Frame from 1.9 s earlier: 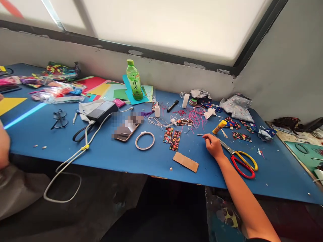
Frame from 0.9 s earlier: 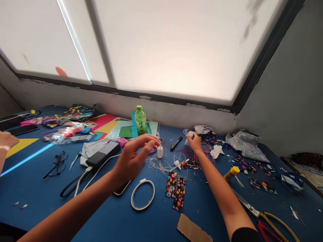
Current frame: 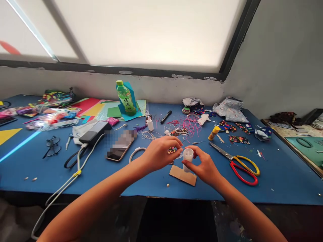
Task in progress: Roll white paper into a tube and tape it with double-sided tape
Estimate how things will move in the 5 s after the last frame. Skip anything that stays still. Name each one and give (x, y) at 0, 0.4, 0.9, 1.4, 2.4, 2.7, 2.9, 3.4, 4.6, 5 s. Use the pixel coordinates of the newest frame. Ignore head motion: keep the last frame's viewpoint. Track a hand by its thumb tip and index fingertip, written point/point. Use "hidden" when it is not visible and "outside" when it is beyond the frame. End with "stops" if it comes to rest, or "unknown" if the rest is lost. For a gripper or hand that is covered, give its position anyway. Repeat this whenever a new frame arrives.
white paper tube: (187, 159) (190, 167) (192, 181) (191, 188) (192, 200) (191, 204) (192, 206) (194, 209) (193, 205) (194, 205)
clear crinkled piece of film: hidden hidden (188, 165) (190, 169) (190, 180) (190, 184) (190, 186) (191, 188) hidden hidden
left hand: (181, 149)/(181, 153) (186, 155)/(185, 155) (186, 175)/(186, 177) (186, 181)/(186, 183) (184, 189)/(185, 191) (183, 192)/(183, 193) (183, 193)/(183, 195) (183, 196)/(183, 197) (187, 200)/(189, 196) (186, 203)/(189, 199)
right hand: (183, 161)/(184, 149) (186, 165)/(188, 154) (194, 178)/(195, 162) (195, 183)/(196, 168) (195, 195)/(196, 178) (192, 203)/(197, 183) (191, 204)/(198, 184) (191, 205)/(199, 187) (192, 191)/(190, 175) (190, 190)/(192, 176)

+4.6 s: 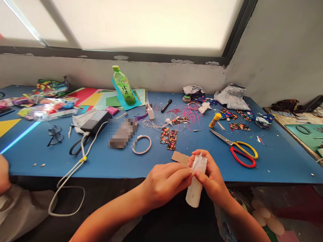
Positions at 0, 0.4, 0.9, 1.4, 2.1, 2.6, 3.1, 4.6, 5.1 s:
white paper tube: (196, 181) (197, 180) (198, 183) (199, 187) (195, 182) (200, 152) (205, 149) (183, 139) (186, 138)
clear crinkled piece of film: hidden hidden hidden (184, 154) (183, 146) (181, 139) (178, 118) hidden hidden
left hand: (191, 177)/(192, 174) (190, 179)/(193, 176) (188, 179)/(188, 181) (176, 166)/(174, 172) (176, 153)/(176, 157) (173, 141)/(174, 146) (174, 118)/(174, 122) (182, 133)/(183, 136) (183, 134)/(183, 138)
right hand: (195, 169)/(193, 156) (193, 169)/(195, 157) (190, 173)/(192, 160) (190, 178)/(190, 163) (187, 178)/(191, 162) (197, 156)/(197, 144) (204, 154)/(206, 143) (185, 138)/(185, 132) (188, 136)/(187, 131)

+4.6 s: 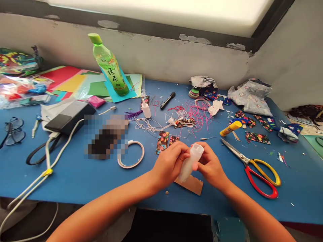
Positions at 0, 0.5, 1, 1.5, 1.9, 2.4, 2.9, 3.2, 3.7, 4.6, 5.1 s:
white paper tube: (190, 163) (193, 161) (197, 159) (193, 160) (194, 160) (192, 161) (194, 175) (196, 172) (198, 176) (195, 176) (194, 174)
thin white tape strip: (205, 138) (205, 138) (205, 138) (205, 138) (205, 138) (205, 138) (206, 141) (208, 166) (204, 177) (199, 173) (199, 172)
left hand: (188, 153)/(189, 157) (191, 156)/(190, 160) (188, 157)/(189, 162) (188, 154)/(190, 159) (192, 159)/(194, 158) (188, 156)/(190, 158) (195, 165)/(198, 167) (197, 175)/(199, 171) (198, 171)/(196, 172) (197, 169)/(195, 172) (196, 173)/(197, 177)
right hand: (193, 165)/(192, 148) (197, 161)/(195, 148) (193, 167)/(198, 151) (194, 165)/(199, 149) (190, 171)/(202, 158) (210, 146)/(209, 146) (209, 143)/(207, 144) (213, 168)/(212, 170) (209, 181)/(206, 182) (205, 178)/(202, 180) (203, 176)/(202, 180)

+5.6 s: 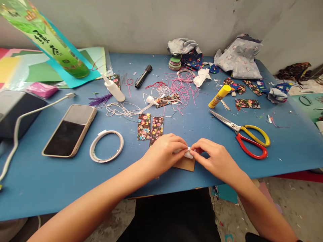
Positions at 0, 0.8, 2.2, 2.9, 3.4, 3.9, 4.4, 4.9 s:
left hand: (188, 149)/(189, 152) (187, 149)/(187, 152) (184, 151)/(185, 147) (185, 145)/(183, 148) (185, 145)/(184, 148) (184, 143)/(185, 145) stops
right hand: (193, 151)/(192, 153) (190, 149)/(188, 150) (191, 149)/(187, 147) (188, 147)/(188, 148) (189, 146)/(189, 147) (189, 145)/(183, 143) (189, 143)/(184, 141) (187, 143)/(185, 144)

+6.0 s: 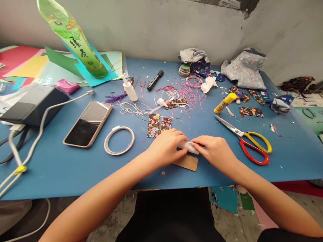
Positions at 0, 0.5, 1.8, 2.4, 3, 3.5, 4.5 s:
white paper tube: (189, 147) (192, 148) (193, 149) (189, 150) (193, 154) (194, 152) (197, 151)
thin white tape strip: hidden hidden hidden hidden hidden (204, 149) (203, 138)
left hand: (187, 148)/(187, 143) (189, 143)/(189, 145) (190, 144)/(191, 146) (187, 154)/(188, 146) (192, 148)/(190, 151) (192, 147)/(189, 148) (194, 147)/(193, 148)
right hand: (193, 144)/(191, 146) (194, 144)/(191, 143) (194, 147)/(192, 147) (194, 150)/(193, 150) (197, 148)/(194, 149) (206, 155)/(205, 155) (204, 146)/(201, 146)

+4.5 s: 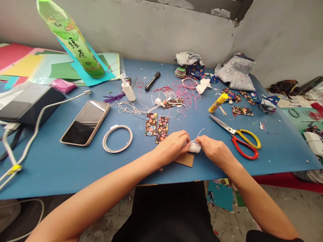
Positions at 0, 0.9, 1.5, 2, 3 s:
white paper tube: (193, 147) (193, 149) (194, 148) (194, 150) (191, 162)
left hand: (191, 144)/(189, 144) (191, 145)/(189, 146) (191, 143)/(191, 146) (190, 145)/(189, 146) (193, 167)/(190, 158)
right hand: (200, 142)/(197, 143) (198, 145)/(194, 143) (195, 141)/(193, 143) (193, 146)/(194, 146) (196, 156)/(193, 156)

